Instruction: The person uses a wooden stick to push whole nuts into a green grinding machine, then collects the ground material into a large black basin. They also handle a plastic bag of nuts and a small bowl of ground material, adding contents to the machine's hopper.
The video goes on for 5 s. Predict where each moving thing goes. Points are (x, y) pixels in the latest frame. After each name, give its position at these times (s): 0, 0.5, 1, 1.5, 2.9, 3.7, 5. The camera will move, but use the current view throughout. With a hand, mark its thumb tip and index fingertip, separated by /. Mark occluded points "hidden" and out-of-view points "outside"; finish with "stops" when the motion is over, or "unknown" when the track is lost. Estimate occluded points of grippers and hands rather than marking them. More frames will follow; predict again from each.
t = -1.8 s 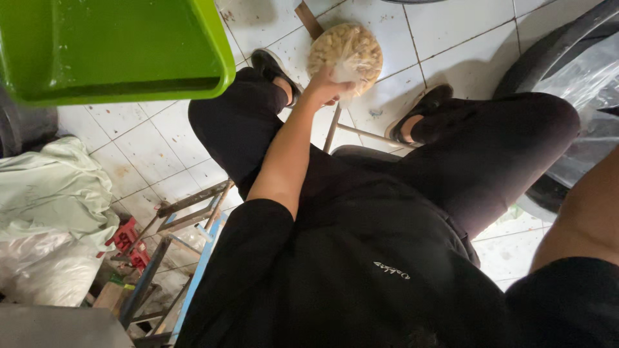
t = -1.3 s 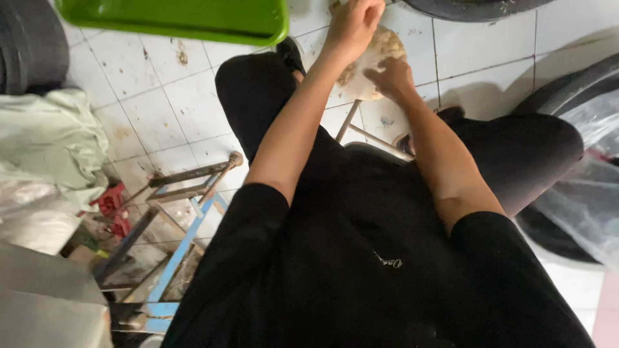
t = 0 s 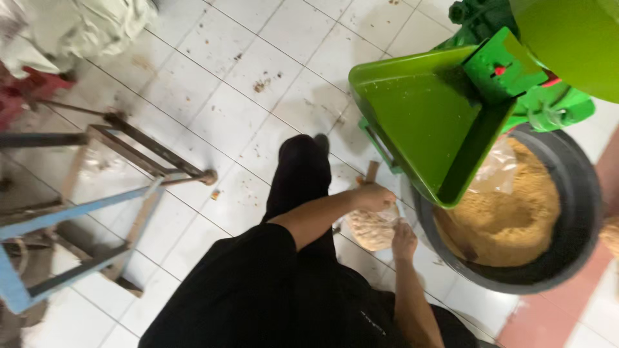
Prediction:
clear plastic bag of nuts: (373, 226) (457, 312) outside (558, 327) outside outside outside
left hand: (390, 205)/(396, 197) (417, 304)/(465, 272) outside/(545, 288) (438, 264)/(492, 259) (480, 318)/(534, 318) (471, 335)/(535, 318) (459, 347)/(524, 321)
right hand: (395, 211)/(397, 201) outside outside (501, 65)/(520, 76) (582, 101)/(603, 113) (599, 116)/(618, 134) outside

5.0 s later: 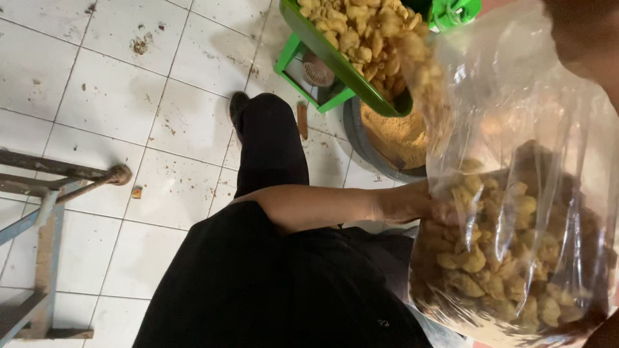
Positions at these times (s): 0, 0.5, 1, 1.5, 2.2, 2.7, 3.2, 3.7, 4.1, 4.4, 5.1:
clear plastic bag of nuts: (511, 213) (509, 209) (488, 207) (425, 184) (364, 177) (384, 159) stops
small yellow-rimmed bowl of ground material: hidden hidden hidden hidden hidden hidden hidden outside outside outside (536, 90)
left hand: (452, 222)/(482, 186) (450, 211)/(475, 189) (429, 214)/(469, 182) (406, 182)/(426, 133) (391, 92)/(411, 71) (351, 42)/(375, 7) (379, 20)/outside outside outside outside (467, 65)/(434, 84)
right hand: (550, 6)/(553, 32) (556, 27)/(553, 57) (575, 65)/(564, 95) (524, 185)/(514, 197) (400, 176)/(398, 184) (388, 38)/outside (369, 40)/(390, 2) outside outside outside (581, 128)/(587, 124)

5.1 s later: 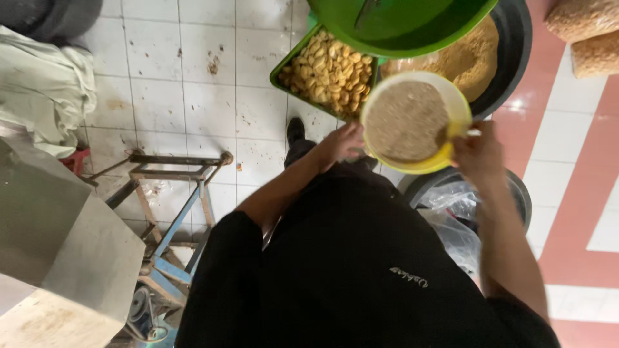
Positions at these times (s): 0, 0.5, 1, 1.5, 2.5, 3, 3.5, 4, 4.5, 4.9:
small yellow-rimmed bowl of ground material: (416, 122) (297, 84) (289, 77) (276, 85) (246, 84) (253, 93) (257, 95) (247, 113) (242, 112) (243, 116)
thin wooden stick: (365, 14) (365, 14) (365, 14) outside hidden hidden (341, 58) (318, 37) stops
left hand: (359, 126)/(364, 118) (264, 91)/(273, 83) (252, 76)/(263, 74) (236, 88)/(246, 90) (204, 87)/(216, 78) (211, 90)/(226, 80) (216, 90)/(227, 81) (206, 110)/(218, 98) (203, 112)/(213, 100) (204, 116)/(213, 105)
right hand: (455, 137)/(470, 129) (318, 105)/(328, 72) (282, 99)/(271, 75) (353, 17)/(366, 14) outside outside (356, 84)/(362, 85) (382, 12)/(377, 2) outside/(394, 0) outside

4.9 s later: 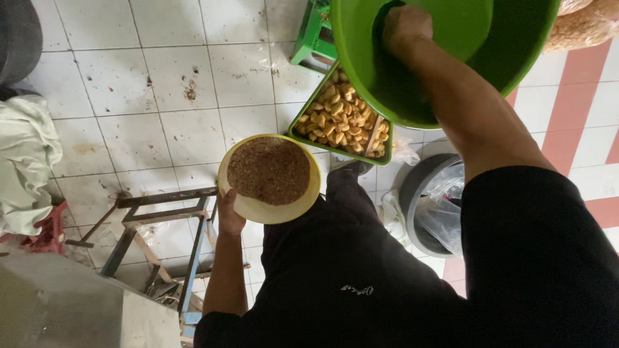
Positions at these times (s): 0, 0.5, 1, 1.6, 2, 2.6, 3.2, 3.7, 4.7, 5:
small yellow-rimmed bowl of ground material: (269, 179) (258, 166) (303, 143) (330, 140) (325, 140) (293, 149) (327, 146) (329, 149) (298, 141) (289, 144)
left hand: (233, 191)/(233, 169) (222, 180)/(228, 158) (263, 154)/(268, 144) (296, 143)/(295, 126) (290, 143)/(291, 129) (259, 158)/(264, 148) (293, 148)/(293, 131) (296, 146)/(292, 127) (261, 145)/(267, 140) (250, 151)/(257, 143)
right hand: (392, 26)/(395, 29) (474, 61)/(474, 58) (370, 144)/(366, 137) (316, 165)/(307, 134) (322, 150)/(314, 133) (359, 97)/(361, 83) (305, 167)/(296, 131) (312, 161)/(302, 142) (368, 114)/(368, 108) (368, 119)/(364, 112)

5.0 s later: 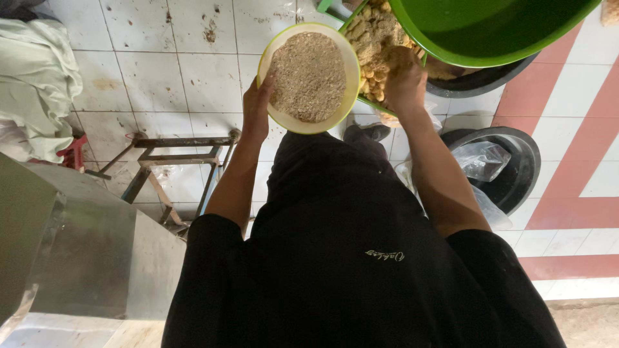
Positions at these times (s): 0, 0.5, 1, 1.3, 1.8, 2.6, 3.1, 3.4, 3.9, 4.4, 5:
small yellow-rimmed bowl of ground material: (309, 78) (307, 77) (335, 70) (329, 76) (316, 75) (302, 77) (314, 69) (324, 68) (321, 68) (329, 70) (273, 33)
left hand: (267, 79)/(275, 75) (266, 77)/(275, 76) (294, 68)/(300, 71) (293, 74)/(296, 65) (278, 75)/(283, 71) (260, 80)/(268, 75) (273, 71)/(280, 64) (281, 71)/(289, 65) (283, 67)/(287, 59) (279, 67)/(287, 62) (271, 59)/(296, 53)
right hand: (396, 61)/(392, 52) (373, 56)/(372, 37) (339, 96)/(329, 75) (348, 81)/(348, 73) (406, 54)/(406, 54) (378, 41)/(384, 10) (345, 91)/(344, 64) (344, 97)/(337, 78) (390, 64)/(394, 54) (371, 75)/(368, 77) (332, 41)/(329, 40)

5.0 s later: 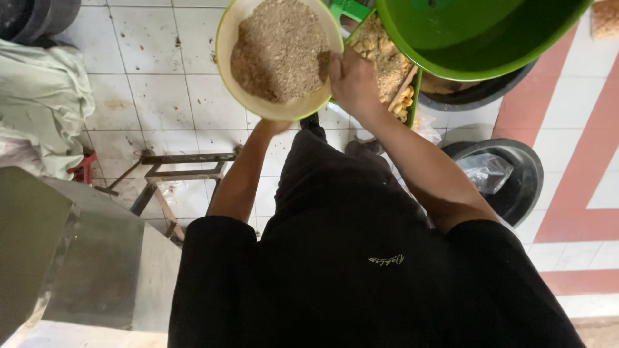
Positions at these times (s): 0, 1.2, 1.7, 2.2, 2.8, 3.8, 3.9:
small yellow-rimmed bowl of ground material: (279, 53) outside outside outside hidden hidden hidden
black metal-framed chair: hidden hidden hidden (478, 244) (478, 244) (365, 227) (366, 227)
left hand: (277, 76)/(299, 71) (253, 151)/(242, 151) (380, 146)/(378, 147) (576, 78)/(570, 84) outside/(600, 137) (492, 154)/(499, 144) (492, 154)/(500, 144)
right hand: (333, 59)/(330, 58) outside (597, 70)/(568, 96) (568, 125)/(574, 113) (532, 165)/(536, 161) (365, 278)/(361, 277) (365, 275)/(361, 274)

